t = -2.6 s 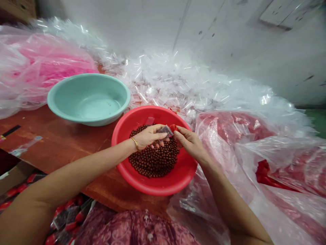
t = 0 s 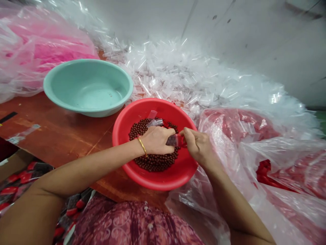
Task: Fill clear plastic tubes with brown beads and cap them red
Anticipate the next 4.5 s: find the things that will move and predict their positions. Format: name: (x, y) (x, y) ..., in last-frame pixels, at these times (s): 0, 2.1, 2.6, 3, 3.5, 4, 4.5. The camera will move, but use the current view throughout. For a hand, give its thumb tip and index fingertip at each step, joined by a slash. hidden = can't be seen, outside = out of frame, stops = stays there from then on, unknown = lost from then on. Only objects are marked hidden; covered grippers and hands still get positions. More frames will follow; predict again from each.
clear plastic tube: (158, 122) (150, 131) (147, 138) (161, 135) (179, 131) (176, 132) (173, 125)
red cap: hidden hidden hidden hidden (227, 133) (189, 125) (187, 125)
left hand: (171, 147)/(169, 141) (153, 127)/(145, 129) (144, 141)/(145, 139) (168, 151)/(166, 148) (180, 135)/(180, 132) (182, 141)/(180, 132) (175, 136)/(177, 125)

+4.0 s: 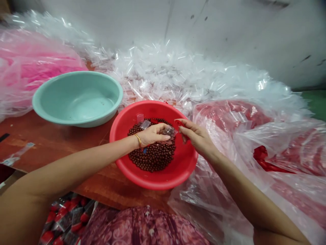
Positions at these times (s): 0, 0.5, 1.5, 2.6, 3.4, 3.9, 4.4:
clear plastic tube: (169, 132) (165, 126) (162, 128) (162, 129) (167, 149) (155, 164) hidden
red cap: (179, 123) (178, 124) (168, 126) (166, 127) (173, 148) (161, 163) hidden
left hand: (175, 141)/(172, 132) (167, 136)/(169, 125) (170, 135)/(170, 129) (163, 138)/(165, 133) (169, 159)/(165, 155) (154, 167)/(154, 166) (62, 173)/(65, 172)
right hand: (179, 128)/(174, 123) (177, 128)/(173, 123) (175, 133)/(168, 127) (173, 134)/(166, 124) (183, 121)/(164, 120) (157, 127)/(138, 132) (149, 138)/(146, 139)

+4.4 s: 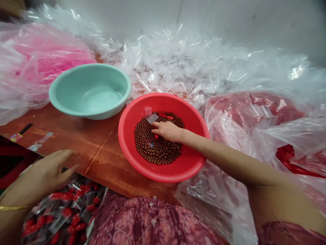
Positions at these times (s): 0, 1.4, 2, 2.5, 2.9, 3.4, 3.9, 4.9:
clear plastic tube: (152, 118) (180, 123) (173, 115) (164, 110) (170, 120) (168, 115) stops
red cap: (156, 136) (199, 111) (187, 113) (171, 139) (190, 104) (188, 106) (193, 109) (189, 122)
left hand: (77, 160)/(79, 159) (183, 123)/(181, 123) (173, 124)/(175, 115) (169, 115)/(168, 108) (172, 127)/(175, 118) (172, 122)/(175, 114) (172, 122)/(175, 114) (172, 120)/(175, 116)
right hand: (157, 132)/(154, 133) (196, 112)/(190, 109) (182, 117)/(184, 115) (172, 140)/(176, 142) (180, 107)/(179, 106) (178, 109)/(179, 113) (181, 110)/(180, 113) (184, 116)/(178, 114)

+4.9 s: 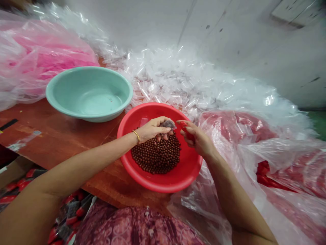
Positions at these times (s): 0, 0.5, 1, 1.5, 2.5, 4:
clear plastic tube: (169, 125) (170, 129) (167, 126) (169, 130) (169, 137) (169, 143)
red cap: (189, 134) (178, 126) (175, 122) (174, 127) (170, 133) (174, 142)
left hand: (172, 130)/(174, 127) (174, 135)/(176, 132) (173, 134)/(173, 128) (169, 136)/(168, 133) (167, 139)/(166, 140) (168, 144)/(167, 141)
right hand: (182, 128)/(176, 125) (179, 122)/(171, 127) (178, 125)/(171, 120) (176, 130)/(169, 124) (172, 138)/(164, 131) (184, 118)/(169, 121)

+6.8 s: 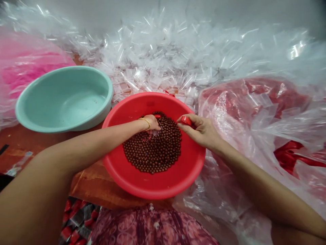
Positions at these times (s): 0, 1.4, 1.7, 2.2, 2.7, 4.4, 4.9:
clear plastic tube: (154, 132) (155, 132) (153, 136) (155, 132) (153, 129) (102, 151) hidden
red cap: (186, 121) (167, 121) (170, 125) (177, 124) (170, 118) (117, 141) hidden
left hand: (161, 130)/(158, 132) (162, 134)/(162, 128) (162, 135)/(164, 131) (161, 131)/(163, 127) (160, 132)/(161, 125) (112, 148)/(104, 148) (69, 173)/(73, 165)
right hand: (179, 125)/(180, 128) (165, 127)/(161, 123) (163, 132)/(160, 126) (166, 128)/(173, 130) (167, 123)/(165, 118) (136, 138)/(140, 137) (157, 144)/(158, 145)

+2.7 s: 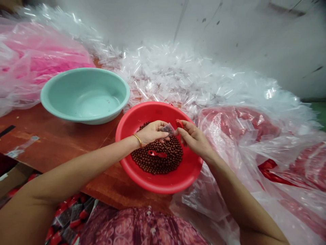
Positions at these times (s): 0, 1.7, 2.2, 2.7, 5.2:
clear plastic tube: (168, 130) (128, 138) hidden hidden hidden
red cap: (180, 125) (136, 135) hidden hidden hidden
red cap: (157, 154) (157, 154) (157, 150) (174, 130) (171, 137)
left hand: (170, 135)/(170, 129) (131, 140)/(124, 139) (88, 157)/(89, 151) (163, 121)/(158, 123) unknown
right hand: (177, 128)/(174, 124) (149, 137)/(149, 137) (163, 147)/(162, 149) (175, 136)/(172, 135) (173, 142)/(176, 143)

